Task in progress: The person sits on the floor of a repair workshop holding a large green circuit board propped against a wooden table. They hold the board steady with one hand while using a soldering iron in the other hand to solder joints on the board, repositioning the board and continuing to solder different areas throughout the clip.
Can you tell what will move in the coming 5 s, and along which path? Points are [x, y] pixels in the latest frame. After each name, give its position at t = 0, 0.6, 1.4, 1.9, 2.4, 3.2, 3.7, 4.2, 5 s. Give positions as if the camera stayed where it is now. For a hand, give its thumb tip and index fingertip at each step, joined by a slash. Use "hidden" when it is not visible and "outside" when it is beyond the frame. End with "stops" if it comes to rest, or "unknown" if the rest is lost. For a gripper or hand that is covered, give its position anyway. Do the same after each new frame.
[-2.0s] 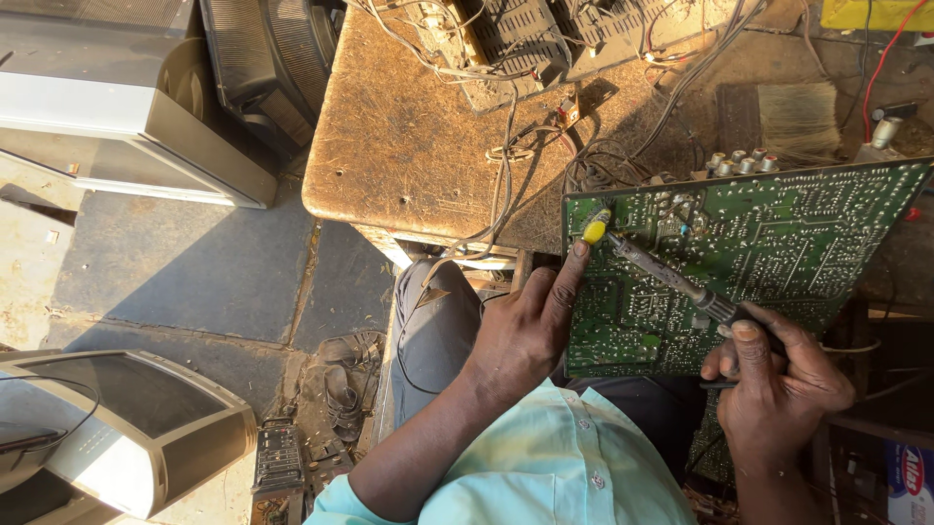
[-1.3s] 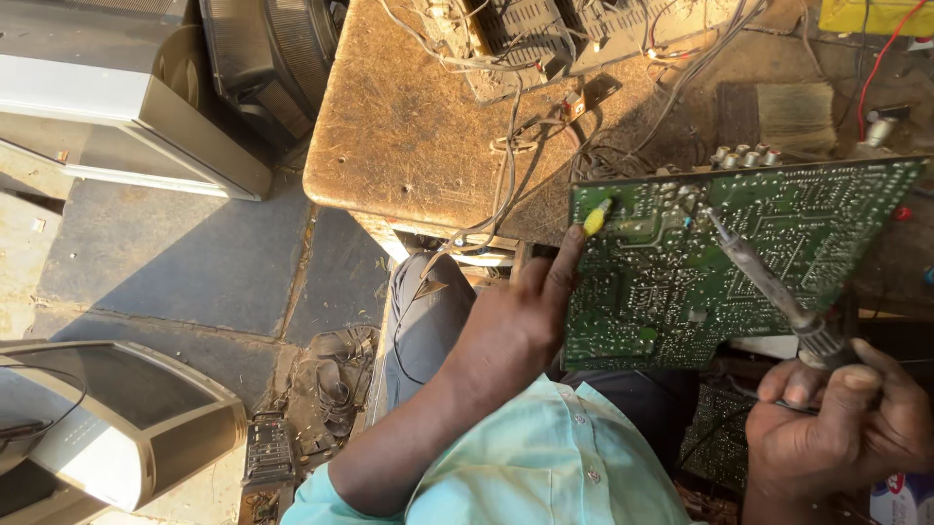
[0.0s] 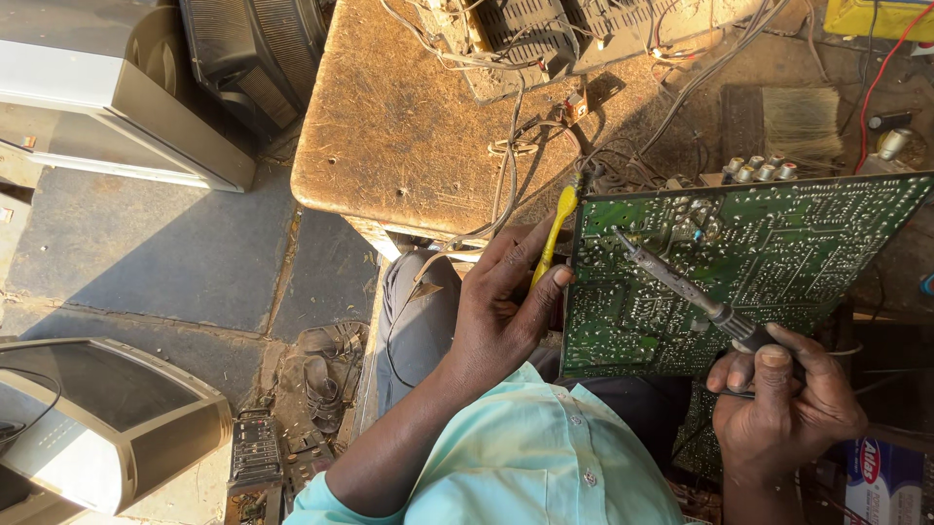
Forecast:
soldering iron: [709, 306] [706, 313] [692, 303] [690, 298] [722, 303] [704, 307] [696, 298] [690, 291] [835, 304]
yellow toothbrush: [552, 241] [566, 234] [557, 232] [581, 229] [604, 303] [551, 228] [550, 228] [558, 242] [593, 267]
left hand: [568, 275]/[562, 213] [572, 270]/[581, 221] [557, 273]/[557, 216] [552, 308]/[577, 233] [580, 329]/[600, 266] [565, 267]/[561, 208] [561, 267]/[557, 212] [555, 285]/[548, 227] [555, 330]/[575, 258]
right hand: [771, 345]/[757, 340] [763, 358]/[764, 346] [743, 337]/[738, 332] [749, 337]/[742, 330] [786, 342]/[771, 336] [766, 339]/[782, 320] [748, 335]/[740, 326] [741, 322]/[734, 318] [869, 359]/[829, 364]

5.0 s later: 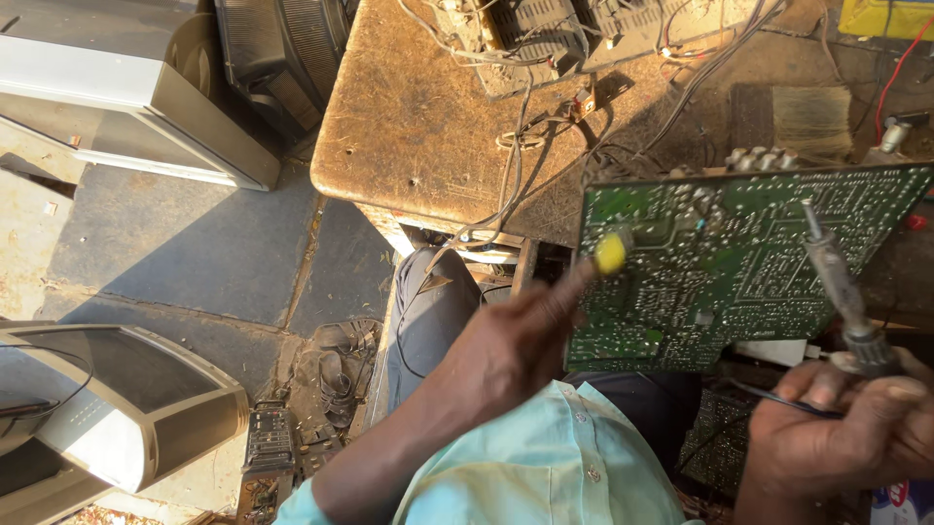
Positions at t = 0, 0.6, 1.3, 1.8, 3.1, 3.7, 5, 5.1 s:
soldering iron: [851, 309] [743, 304] [714, 304] [712, 310] [708, 291] [689, 289] [720, 304] [718, 304]
yellow toothbrush: [601, 264] [595, 289] [545, 232] [554, 236] [553, 227] [576, 230] [544, 247] [537, 243]
left hand: [563, 326]/[583, 253] [559, 340]/[590, 275] [546, 275]/[548, 218] [554, 280]/[553, 220] [556, 273]/[550, 217] [562, 291]/[566, 236] [536, 291]/[542, 237] [533, 285]/[538, 234]
right hand: [886, 366]/[844, 371] [807, 345]/[783, 342] [776, 338]/[757, 336] [772, 343]/[757, 340] [765, 315]/[756, 311] [741, 312]/[736, 306] [785, 334]/[762, 334] [780, 335]/[759, 335]

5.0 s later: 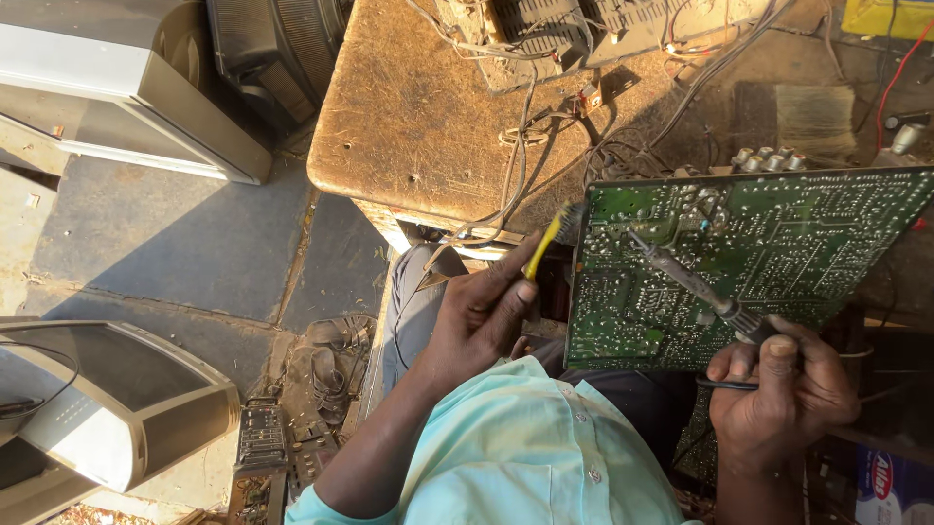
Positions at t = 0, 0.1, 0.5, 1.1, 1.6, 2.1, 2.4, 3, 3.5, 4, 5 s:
soldering iron: [718, 303] [716, 304] [709, 307] [714, 314] [704, 301] [695, 300] [706, 290] [706, 289] [718, 283] [713, 296] [711, 304]
yellow toothbrush: [543, 245] [536, 241] [544, 234] [553, 235] stops
left hand: [535, 289]/[541, 234] [532, 283]/[537, 231] [542, 275]/[550, 226] [550, 277]/[555, 227] [545, 272]/[549, 220] [546, 269]/[547, 219] [546, 266]/[547, 217] [544, 265]/[547, 217] [546, 269]/[549, 219] stops
right hand: [782, 334]/[759, 333] [778, 334]/[756, 334] [769, 337]/[752, 334] [776, 348]/[778, 338] [769, 327]/[761, 323] [751, 327]/[745, 320] [766, 313]/[758, 310] [770, 312]/[771, 305] [786, 302]/[786, 296] [776, 322]/[776, 313] [769, 343]/[782, 334]

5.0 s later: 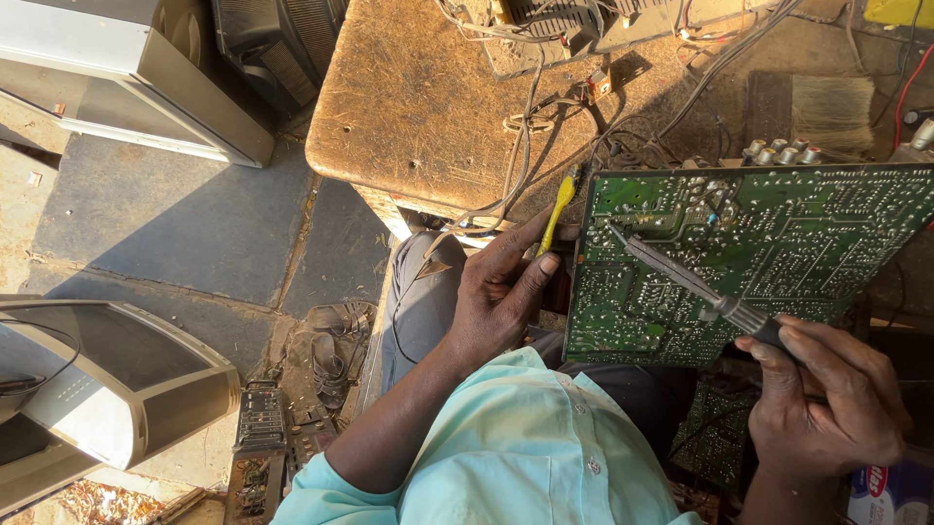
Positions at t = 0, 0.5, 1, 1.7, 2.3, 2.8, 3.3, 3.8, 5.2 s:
soldering iron: [715, 299] [703, 305] [714, 294] [706, 284] [689, 284] [827, 312] [820, 305] [748, 305] [732, 309]
yellow toothbrush: [555, 217] [554, 214] [557, 214] [557, 218] [574, 221] [586, 244] [609, 238] [564, 258] [567, 229]
left hand: [553, 261]/[553, 208] [553, 262]/[554, 208] [555, 259]/[558, 207] [558, 260]/[553, 206] [559, 275]/[561, 223] [542, 305]/[574, 244] [564, 305]/[601, 240] [548, 304]/[562, 250] [564, 276]/[568, 219]
right hand: [772, 340]/[786, 331] [751, 362]/[774, 346] [770, 327]/[784, 311] [750, 312]/[758, 302] [729, 310]/[737, 300] [840, 372]/[820, 359] [869, 364]/[841, 354] [806, 344]/[791, 341] [796, 339]/[806, 331]

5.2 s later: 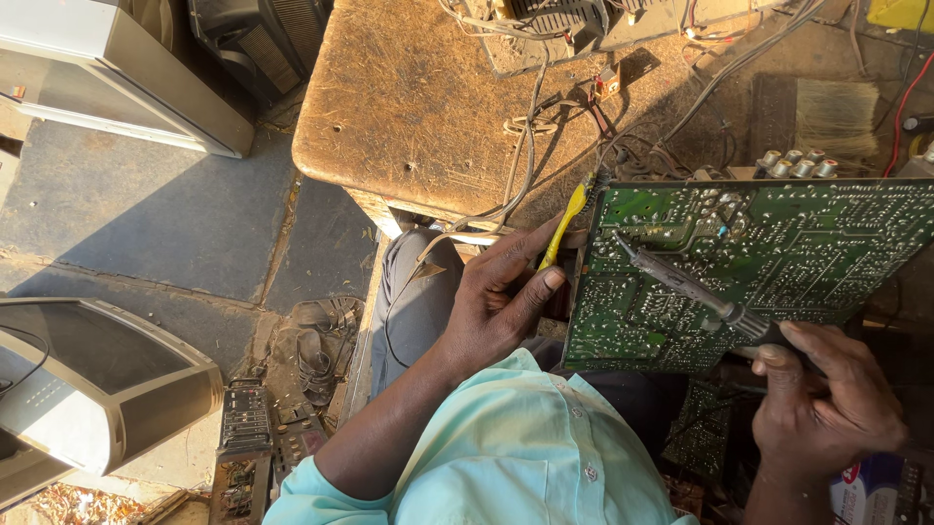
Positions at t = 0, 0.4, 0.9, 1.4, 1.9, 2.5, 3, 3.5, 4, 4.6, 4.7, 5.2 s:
soldering iron: [722, 308] [716, 301] [705, 308] [719, 297] [711, 293] [815, 306] [796, 304] [727, 310] [725, 318] [713, 318] stops
yellow toothbrush: [562, 229] [562, 227] [561, 224] [561, 228] [583, 227] [592, 254] [605, 238] [549, 239] [559, 241] stops
left hand: [559, 277]/[563, 219] [560, 275]/[564, 216] [557, 271]/[564, 215] [562, 276]/[565, 213] [566, 288]/[573, 232] [561, 323]/[589, 259] [553, 323]/[594, 254] [559, 286]/[551, 221] [570, 288]/[563, 222] stops
right hand: [784, 338]/[794, 330] [773, 331]/[765, 326] [741, 340]/[751, 332] [776, 332]/[787, 322] [761, 323]/[767, 317] [845, 366]/[829, 357] [846, 352]/[826, 343] [783, 346]/[773, 343] [778, 350]/[769, 349] [766, 353]/[759, 349] stops

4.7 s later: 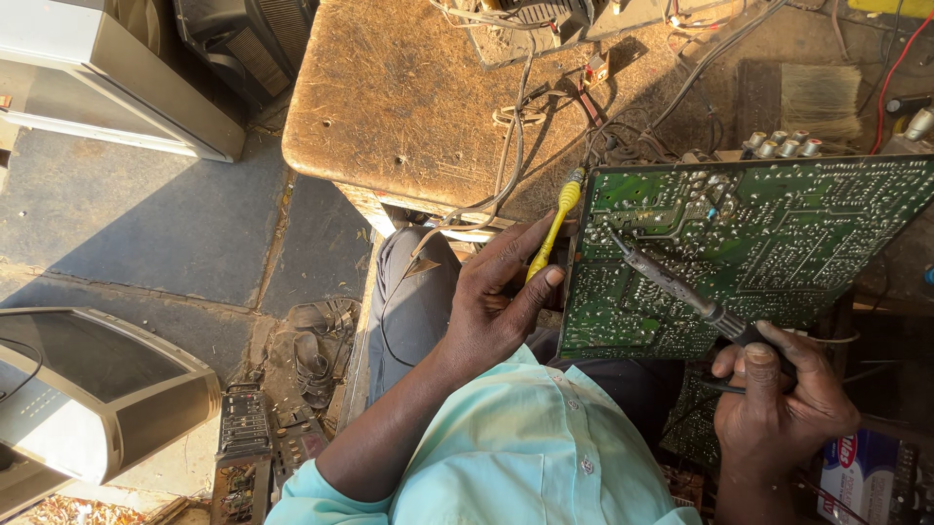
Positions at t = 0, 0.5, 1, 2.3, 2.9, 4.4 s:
soldering iron: [705, 308] [704, 309] [702, 314] [683, 313] [710, 298] [869, 329]
yellow toothbrush: [555, 229] [555, 228] [556, 226] [551, 221] [550, 221] [589, 284]
left hand: [562, 275]/[559, 214] [560, 274]/[558, 212] [560, 273]/[555, 214] [555, 269]/[552, 210] [556, 268]/[553, 210] [542, 344]/[571, 264]
right hand: [757, 342]/[750, 339] [757, 345]/[748, 342] [749, 349]/[749, 344] [723, 346]/[719, 336] [773, 326]/[775, 319] [865, 374]/[823, 368]

